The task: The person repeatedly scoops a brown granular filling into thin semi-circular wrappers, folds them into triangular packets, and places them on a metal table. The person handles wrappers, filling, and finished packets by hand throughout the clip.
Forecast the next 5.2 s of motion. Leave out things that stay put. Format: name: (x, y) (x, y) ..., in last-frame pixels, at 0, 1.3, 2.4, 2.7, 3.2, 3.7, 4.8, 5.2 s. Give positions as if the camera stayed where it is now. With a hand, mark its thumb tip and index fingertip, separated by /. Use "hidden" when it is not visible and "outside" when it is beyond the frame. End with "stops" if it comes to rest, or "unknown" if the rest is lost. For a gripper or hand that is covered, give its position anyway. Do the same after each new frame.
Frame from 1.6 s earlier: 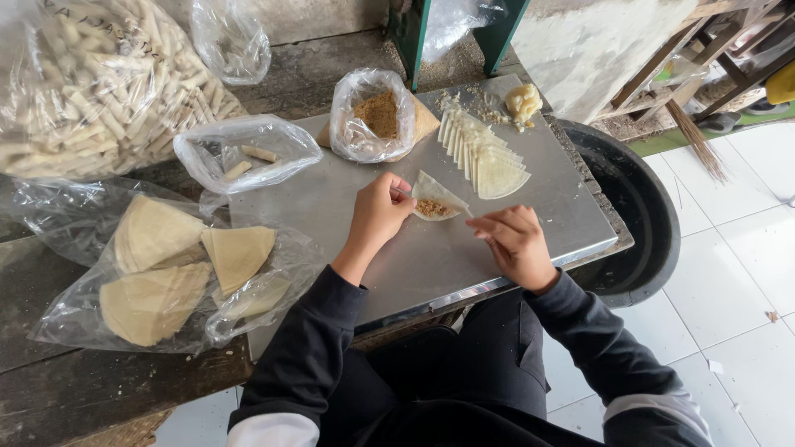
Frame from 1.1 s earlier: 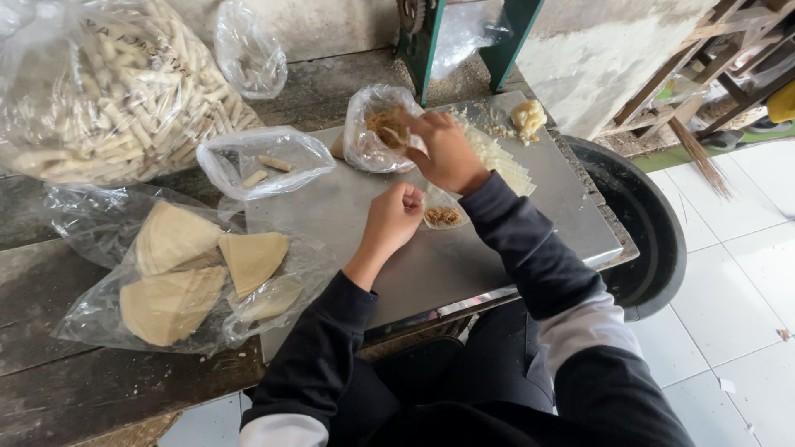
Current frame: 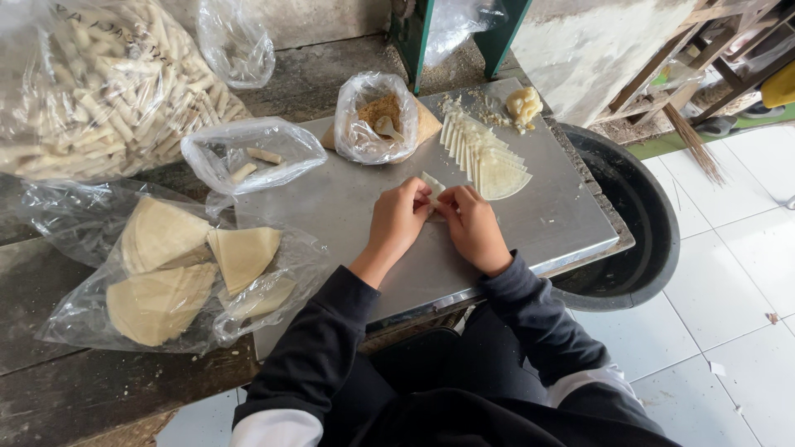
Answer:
thin triangular pastry wrapper: (434, 195) (432, 202) (428, 195) (430, 189) (431, 190) (428, 191) (424, 186) (417, 179)
left hand: (429, 204)/(427, 192) (424, 199)/(422, 198) (429, 196)/(421, 195) (432, 197)/(424, 200) (432, 204)/(423, 202) (425, 186)/(418, 186) (418, 183)/(411, 181) (417, 187)/(414, 174)
right hand: (442, 204)/(443, 199) (432, 210)/(437, 198) (439, 195)/(437, 192) (440, 202)/(437, 195) (439, 197)/(440, 193) (435, 191)/(438, 185) (431, 177)/(431, 173) (445, 184)/(422, 165)

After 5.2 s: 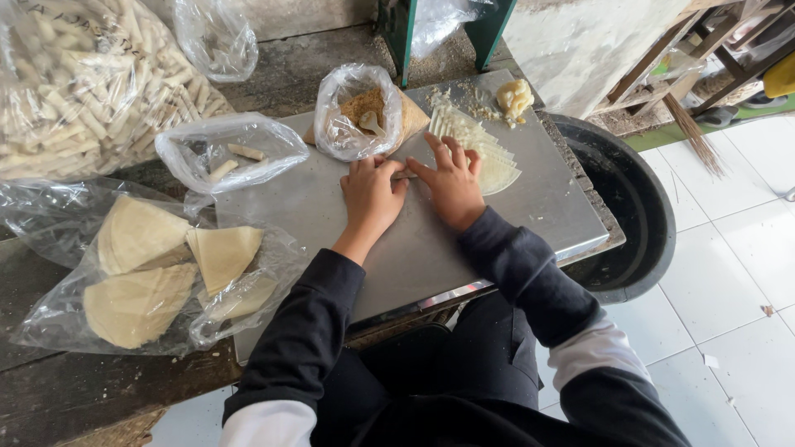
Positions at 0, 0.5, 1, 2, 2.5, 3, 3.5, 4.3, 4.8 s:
small plastic spoon: (370, 122) (370, 122) (370, 122) (370, 122) (370, 122) (369, 114) (358, 91) (391, 97) (437, 180)
thin triangular pastry wrapper: (404, 175) (359, 142) (207, 148) stops
thin triangular pastry wrapper: (498, 174) (498, 174) (480, 178) (415, 172) (409, 189) stops
left hand: (404, 183)/(400, 170) (342, 147)/(343, 141) (307, 133)/(291, 109) (385, 178)/(387, 177) (400, 198)/(381, 189) (396, 181)/(379, 189) (343, 120)/(300, 117) (394, 192)/(379, 185) (395, 200)/(387, 198)
right hand: (433, 181)/(408, 161) (493, 164)/(481, 121) (472, 201)/(472, 178) (417, 182)/(415, 177) (369, 119)/(375, 109) (373, 133)/(378, 118) (356, 84)/(357, 80) (430, 85)/(418, 86) (478, 165)/(465, 168)

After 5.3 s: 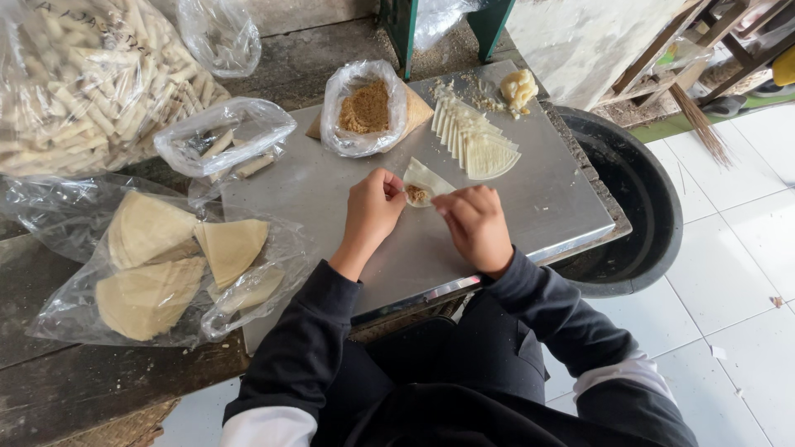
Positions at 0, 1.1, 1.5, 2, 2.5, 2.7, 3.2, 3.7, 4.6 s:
small plastic spoon: (429, 199) (369, 119) stops
left hand: (404, 192)/(397, 187) (406, 189)/(406, 184) (414, 195)/(412, 184) (415, 196)/(414, 184) (419, 207)/(412, 198) (416, 198)/(411, 199) (419, 193)/(411, 195) (412, 187)/(408, 189) (414, 181)/(408, 182)
right hand: (443, 209)/(438, 202) (403, 120)/(396, 90) (451, 197)/(455, 185) (424, 196)/(431, 184) (428, 202)/(421, 192) (424, 210)/(420, 196) (419, 195)/(420, 190) (420, 192)/(422, 186) (425, 178)/(427, 176)

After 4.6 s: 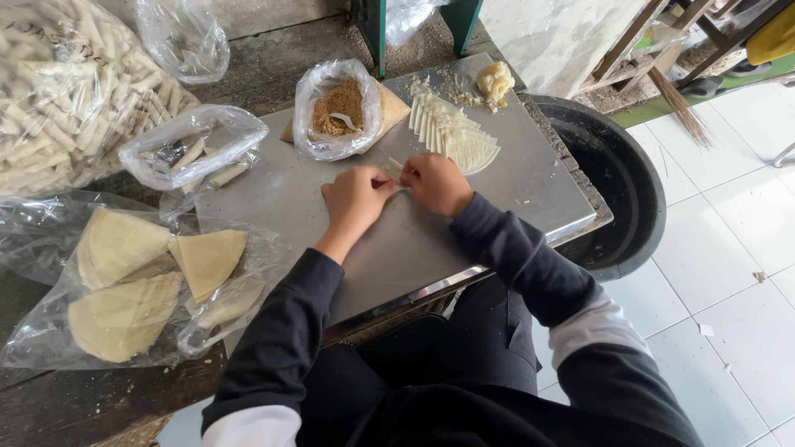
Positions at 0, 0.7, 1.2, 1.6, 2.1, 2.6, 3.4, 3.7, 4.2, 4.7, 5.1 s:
thin triangular pastry wrapper: (399, 179) (396, 177) (396, 178) (398, 181) (381, 164) (404, 182) hidden hidden hidden hidden hidden
thin triangular pastry wrapper: (475, 154) (475, 154) (475, 154) (475, 154) (475, 154) (475, 154) (475, 154) (472, 138) (439, 147) (375, 188) (371, 194)
left hand: (393, 183)/(387, 184) (392, 178)/(382, 180) (394, 180)/(388, 177) (389, 176)/(379, 173) (378, 179)/(381, 160) (398, 183)/(388, 181) (345, 154)/(347, 136) (458, 181)/(463, 168) (384, 164)/(383, 159) (383, 182)/(372, 174) (383, 189)/(374, 177)
right hand: (404, 179)/(406, 177) (404, 179)/(406, 175) (401, 179)/(403, 172) (404, 178)/(402, 172) (398, 165)/(381, 143) (460, 143)/(435, 116) (463, 158)/(460, 156) (488, 115)/(488, 114) (436, 127)/(433, 122) (382, 130)/(386, 127) (354, 161)/(349, 123)

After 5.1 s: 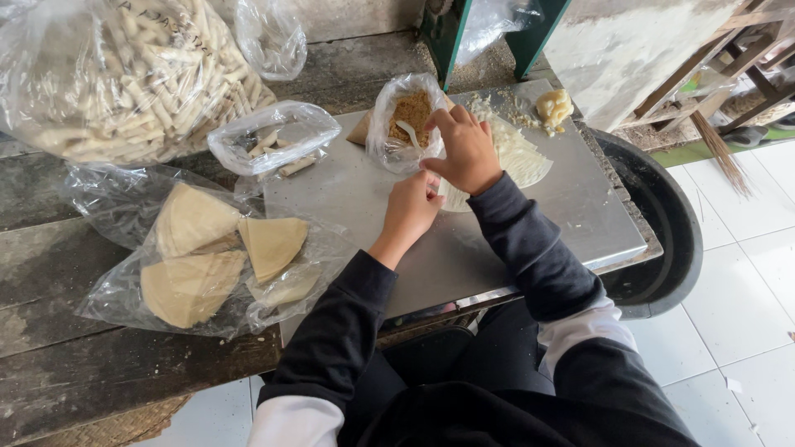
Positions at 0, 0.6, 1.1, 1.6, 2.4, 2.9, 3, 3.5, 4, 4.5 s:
small plastic spoon: (409, 132) (405, 115) (428, 109) (464, 121) (470, 188) (466, 202) (465, 204) (495, 206) (420, 127) (414, 133)
thin triangular pastry wrapper: (452, 197) (452, 195) (461, 191) (471, 192) (479, 194) (478, 192) (479, 192) (480, 193) (475, 202) (483, 190)
right hand: (426, 166)/(430, 129) (413, 123)/(412, 118) (453, 94)/(446, 96) (511, 110)/(498, 113) (507, 184)/(499, 185) (492, 217)/(485, 207) (492, 228)/(482, 217) (513, 228)/(508, 217) (440, 140)/(437, 122) (485, 197)/(493, 190)

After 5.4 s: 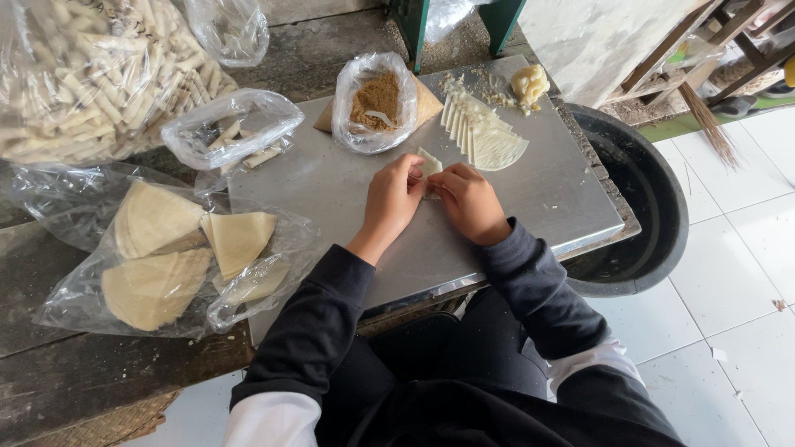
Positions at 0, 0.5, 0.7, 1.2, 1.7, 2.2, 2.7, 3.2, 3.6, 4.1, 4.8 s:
left hand: (424, 181)/(421, 162) (429, 188)/(423, 186) (433, 191)/(419, 184) (427, 183)/(420, 181) (430, 193)/(423, 189) (427, 182)/(416, 178) (425, 168)/(415, 169) (424, 177)/(416, 174) (421, 163)/(415, 165) (421, 169)/(417, 168) (414, 172)/(412, 165)
right hand: (440, 189)/(431, 179) (434, 202)/(431, 185) (435, 191)/(432, 182) (432, 187)/(431, 183) (440, 186)/(439, 180) (436, 183)/(440, 177) (436, 174)/(436, 170) (437, 178)/(437, 169) (434, 164)/(435, 158) (439, 168)/(437, 161) (437, 170)/(420, 151)

